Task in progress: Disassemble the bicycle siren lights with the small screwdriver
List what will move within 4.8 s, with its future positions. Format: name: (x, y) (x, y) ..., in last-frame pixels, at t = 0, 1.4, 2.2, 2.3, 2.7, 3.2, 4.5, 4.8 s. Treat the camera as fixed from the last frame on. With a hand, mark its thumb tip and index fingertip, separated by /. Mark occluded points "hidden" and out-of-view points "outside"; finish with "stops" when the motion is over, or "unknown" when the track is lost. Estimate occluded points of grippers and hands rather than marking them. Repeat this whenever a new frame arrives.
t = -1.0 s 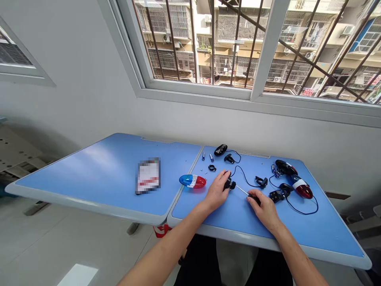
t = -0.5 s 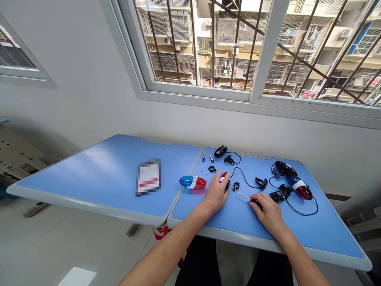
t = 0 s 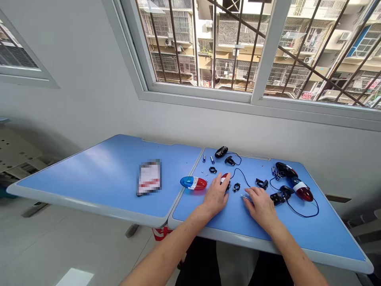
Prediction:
black ring mounting clamp: (236, 188) (237, 191) (219, 178) (217, 174) (202, 162) (204, 164) (197, 170) (197, 170)
left hand: (225, 193)/(230, 175) (239, 196)/(246, 191) (224, 183)/(226, 175) (219, 178)/(221, 170) (201, 163)/(205, 160) (204, 166)/(207, 163) (196, 171)/(200, 169) (196, 172)/(201, 170)
right hand: (247, 199)/(245, 191) (241, 195)/(239, 179) (245, 190)/(240, 185) (245, 189)/(240, 187) (242, 187)/(238, 190) (242, 185)/(241, 188) unknown

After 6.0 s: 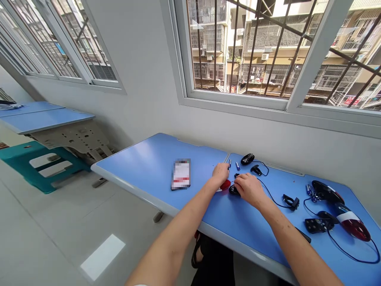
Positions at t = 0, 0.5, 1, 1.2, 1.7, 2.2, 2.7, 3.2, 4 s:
small black-handled screwdriver: (304, 235) (304, 235) (304, 235) (304, 235) (300, 229) (302, 229) (300, 230) (312, 239) (312, 239)
wired siren light with black base: (235, 190) (247, 187) (250, 187) (246, 187) (253, 192) (257, 196) (256, 195) (262, 200) (252, 196)
left hand: (231, 170)/(229, 167) (246, 181)/(247, 181) (250, 192)/(252, 184) (245, 192)/(247, 180) (248, 197)/(254, 186) (256, 206)/(259, 188) (255, 203)/(253, 189) (255, 208)/(265, 194) (248, 204)/(256, 188)
right hand: (237, 183)/(235, 186) (273, 205)/(269, 205) (285, 225)/(281, 220) (288, 228)/(284, 219) (294, 230)/(288, 219) (297, 231)/(293, 224) (299, 233)/(296, 228) (297, 236)/(294, 232) (288, 233)/(285, 233)

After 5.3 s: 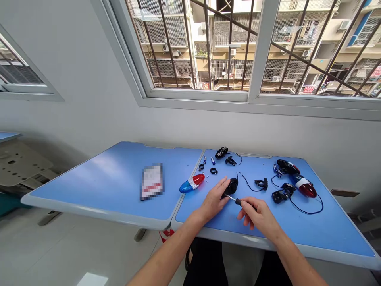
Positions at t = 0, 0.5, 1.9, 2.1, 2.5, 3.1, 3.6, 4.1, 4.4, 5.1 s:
right hand: (241, 202)/(237, 208) (241, 199)/(238, 208) (240, 202)/(237, 212) (241, 205)/(235, 207) (241, 203)/(236, 200) (239, 207)/(235, 210) (238, 201)/(234, 206) (241, 205)/(235, 200) (240, 204)/(234, 200) (242, 200)/(240, 213)

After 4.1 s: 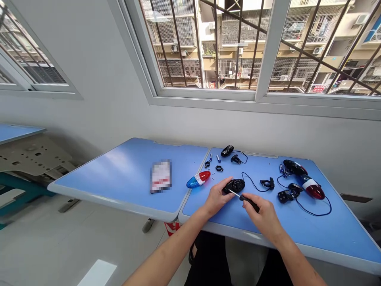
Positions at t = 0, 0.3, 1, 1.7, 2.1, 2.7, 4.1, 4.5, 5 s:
small black-handled screwdriver: (245, 199) (244, 200) (246, 203) (247, 201) (248, 201) (263, 197) (262, 198) (262, 195) (265, 195)
wired siren light with black base: (234, 187) (234, 187) (235, 185) (237, 184) (240, 189) (231, 186) (235, 188) (241, 191) (242, 191)
left hand: (234, 193)/(234, 178) (233, 194)/(235, 179) (228, 194)/(235, 179) (229, 194)/(236, 180) (236, 197)/(242, 181) (231, 194)/(236, 175) (233, 196)/(239, 180) (238, 198)/(245, 188) (239, 198)/(246, 190)
right hand: (245, 202)/(240, 196) (245, 201)/(239, 197) (247, 197)/(245, 210) (246, 198)/(241, 197) (247, 197)/(244, 197) (264, 198)/(259, 193) (261, 201)/(254, 193) (263, 196)/(255, 191) (266, 197)/(259, 191)

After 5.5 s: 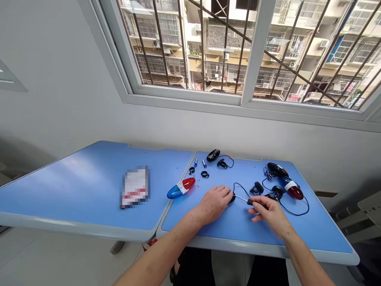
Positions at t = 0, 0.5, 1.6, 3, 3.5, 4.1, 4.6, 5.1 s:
right hand: (252, 202)/(249, 200) (252, 203)/(248, 199) (253, 202)/(246, 202) (254, 203)/(250, 202) (252, 202)/(248, 199) (251, 202)/(248, 199) (250, 194)/(253, 209) (248, 199)/(243, 195)

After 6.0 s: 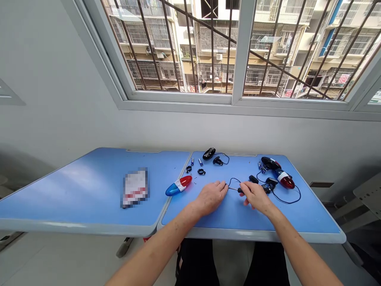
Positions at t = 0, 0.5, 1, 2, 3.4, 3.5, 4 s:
small black-handled screwdriver: (241, 191) (243, 192) (241, 191) (237, 178) stops
left hand: (219, 193)/(227, 187) (219, 194)/(227, 188) (219, 194)/(228, 188) (222, 198)/(229, 192) (223, 198)/(229, 192) (224, 198)/(230, 193) (227, 198)/(233, 192)
right hand: (241, 186)/(238, 192) (242, 192)/(238, 190) (242, 184)/(245, 194) (236, 174)/(238, 176) (238, 177)/(235, 167) stops

